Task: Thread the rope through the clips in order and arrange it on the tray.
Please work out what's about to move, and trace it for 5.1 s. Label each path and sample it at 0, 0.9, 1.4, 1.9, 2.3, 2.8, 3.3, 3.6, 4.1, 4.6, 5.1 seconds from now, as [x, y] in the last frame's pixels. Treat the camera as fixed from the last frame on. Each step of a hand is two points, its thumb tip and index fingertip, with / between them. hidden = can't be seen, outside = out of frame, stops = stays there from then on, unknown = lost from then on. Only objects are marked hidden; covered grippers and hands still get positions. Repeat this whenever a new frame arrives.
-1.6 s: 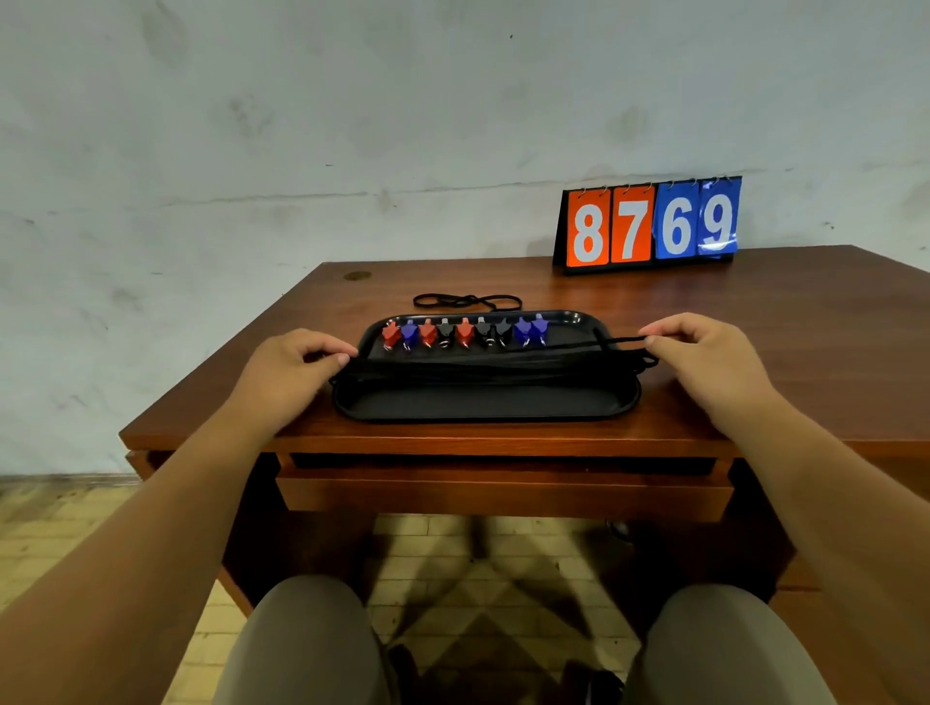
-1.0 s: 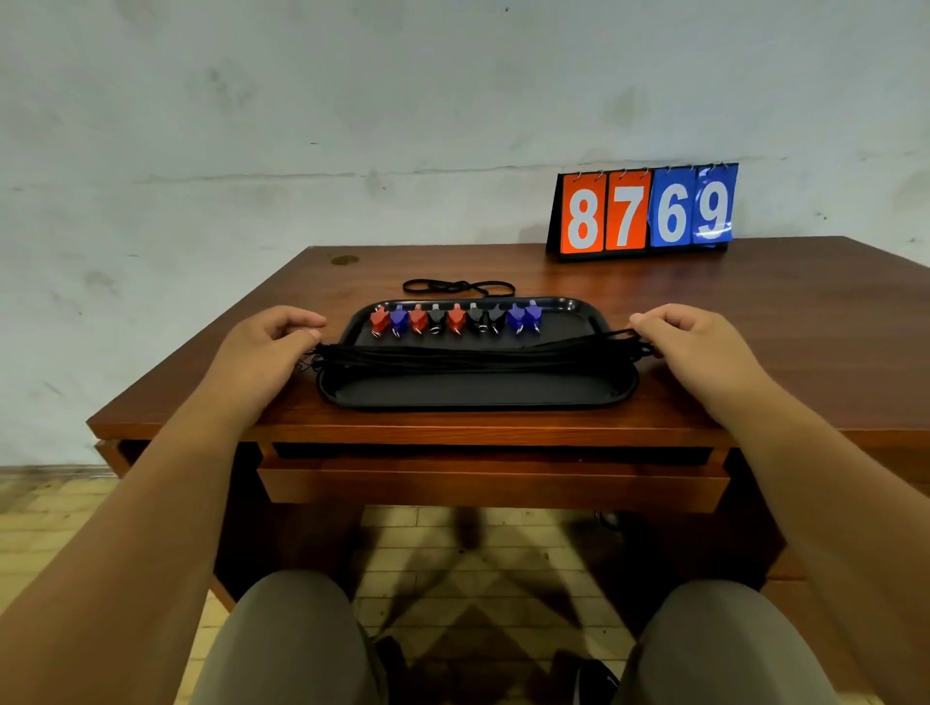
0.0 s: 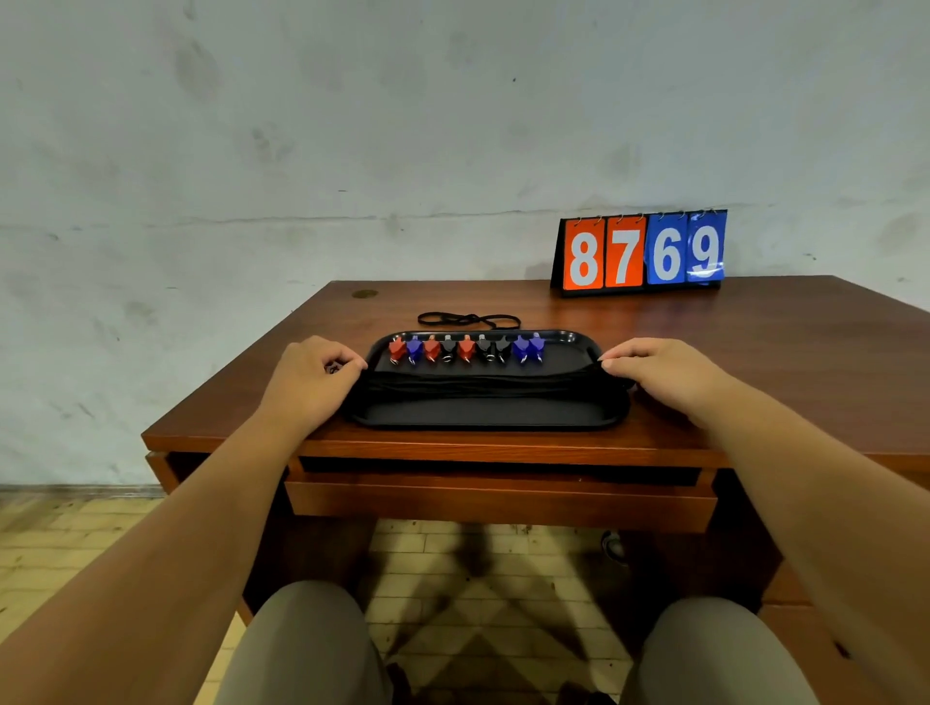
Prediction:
black lanyard cord: [469, 320] [469, 320] [469, 320] [500, 321] [491, 305] [514, 255] [572, 204] [583, 188] [552, 216] [505, 274] [480, 340]
left hand: [357, 362]/[369, 367] [444, 274]/[451, 284] [455, 286]/[466, 289] [499, 329]/[491, 329] [502, 287]/[502, 288] [511, 271]/[513, 246] [529, 235]/[530, 248] [504, 212]/[510, 232] [420, 246]/[444, 236] [364, 280]/[373, 277] [346, 335]/[348, 338]
right hand: [607, 358]/[598, 361] [562, 257]/[559, 269] [542, 294]/[528, 301] [528, 321]/[515, 321] [512, 303]/[503, 283] [523, 217]/[522, 224] [628, 129]/[618, 134] [673, 124]/[661, 125] [677, 182]/[671, 182] [644, 257]/[642, 260] [615, 325]/[607, 325]

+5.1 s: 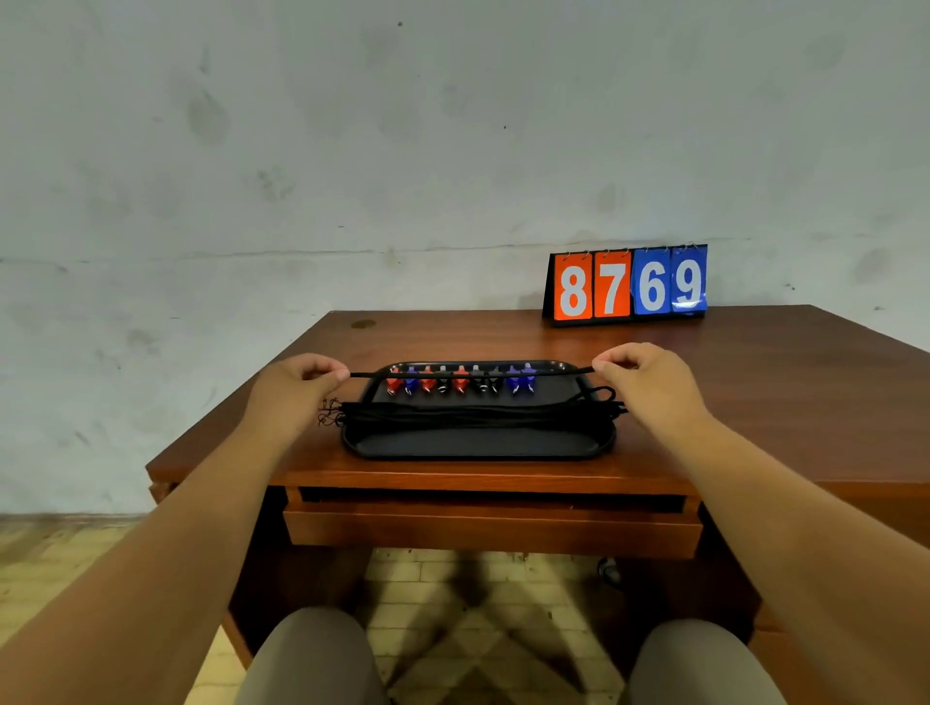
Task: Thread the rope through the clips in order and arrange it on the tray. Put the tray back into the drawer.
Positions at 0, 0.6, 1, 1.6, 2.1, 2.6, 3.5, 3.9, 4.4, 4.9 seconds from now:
black lanyard cord: [472, 374] [478, 404] hidden hidden hidden hidden hidden hidden hidden hidden
wooden sliding drawer: [491, 529] [491, 529] [491, 529] [491, 529] [491, 529] [491, 529] [490, 538] [488, 608] outside outside
left hand: [345, 370]/[347, 373] [355, 394]/[357, 399] [368, 396]/[372, 388] [357, 395]/[370, 392] [357, 397]/[371, 394] [334, 415]/[331, 394] [395, 550]/[389, 511] [388, 573]/[380, 574] [390, 563]/[387, 602] [336, 415]/[334, 415]
right hand: [600, 359]/[592, 359] [603, 392]/[598, 399] [572, 402]/[576, 369] [575, 414]/[571, 386] [580, 408]/[567, 400] [586, 403]/[583, 377] [524, 566]/[527, 513] [535, 580]/[521, 575] [544, 590]/[525, 596] [610, 423]/[624, 407]

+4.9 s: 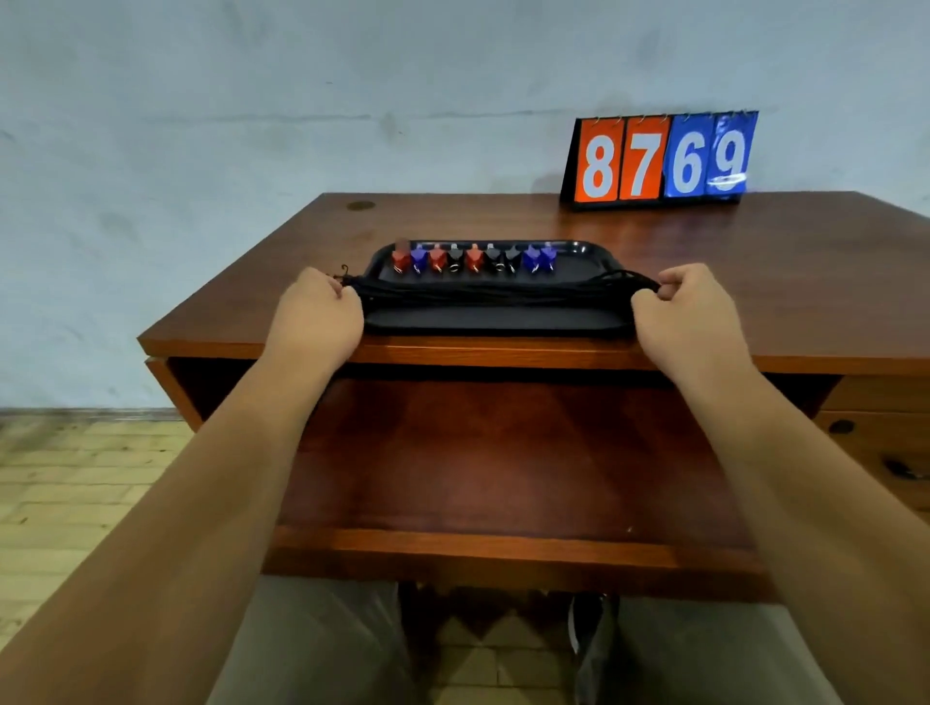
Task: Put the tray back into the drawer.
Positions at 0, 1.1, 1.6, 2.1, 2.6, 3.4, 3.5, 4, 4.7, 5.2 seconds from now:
black rectangular tray: [497, 289] [495, 344] [472, 461] [461, 529] [468, 526] [467, 493] [468, 495] [444, 555] stops
wooden sliding drawer: [516, 564] [516, 564] [516, 564] [516, 564] [516, 564] [516, 564] [516, 564] [516, 564] [514, 549] [508, 491]
left hand: [341, 284]/[338, 286] [302, 352]/[279, 330] [212, 468]/[185, 428] [204, 520]/[182, 490] [271, 490]/[253, 477] [304, 460]/[293, 451] [297, 460]/[292, 453] [344, 515]/[361, 485] [372, 546]/[400, 526] [384, 502]/[402, 447]
right hand: [646, 292]/[661, 278] [695, 365]/[699, 323] [728, 459]/[749, 395] [713, 522]/[725, 448] [675, 508]/[682, 448] [633, 476]/[650, 430] [630, 475]/[656, 429] [565, 547]/[567, 482] [559, 551]/[545, 526] [544, 526]/[538, 467]

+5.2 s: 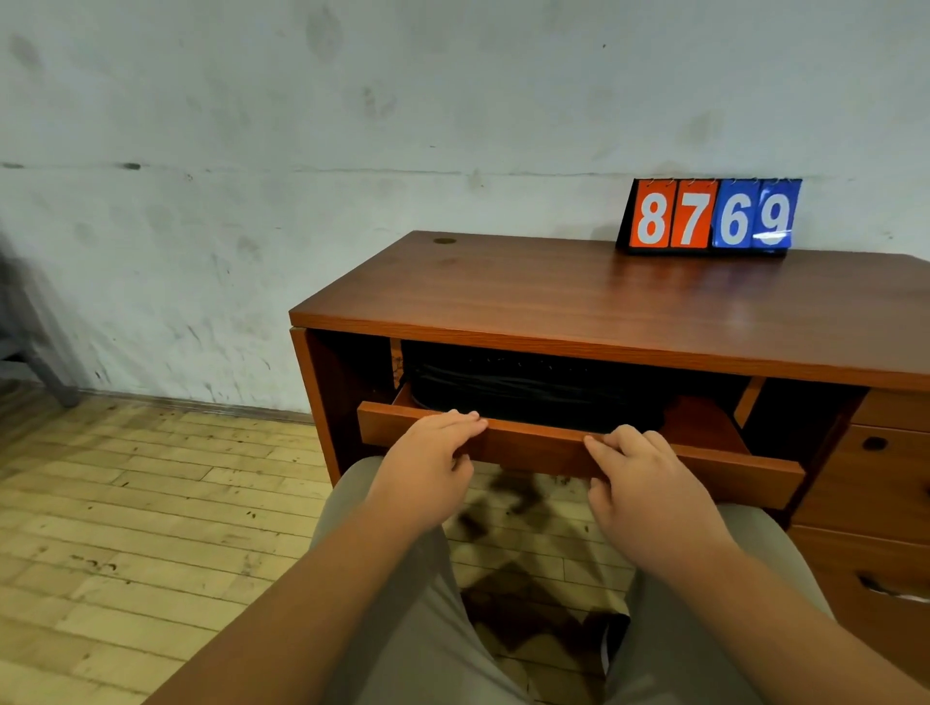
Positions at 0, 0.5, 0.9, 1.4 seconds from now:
wooden sliding drawer: [562, 451] [564, 419] [567, 402] [566, 397]
left hand: [463, 443]/[480, 404] [481, 426]/[486, 381] [486, 421]/[487, 367] [496, 409]/[492, 361]
right hand: [592, 474]/[588, 432] [581, 456]/[591, 400] [579, 460]/[577, 451] [580, 446]/[579, 452]

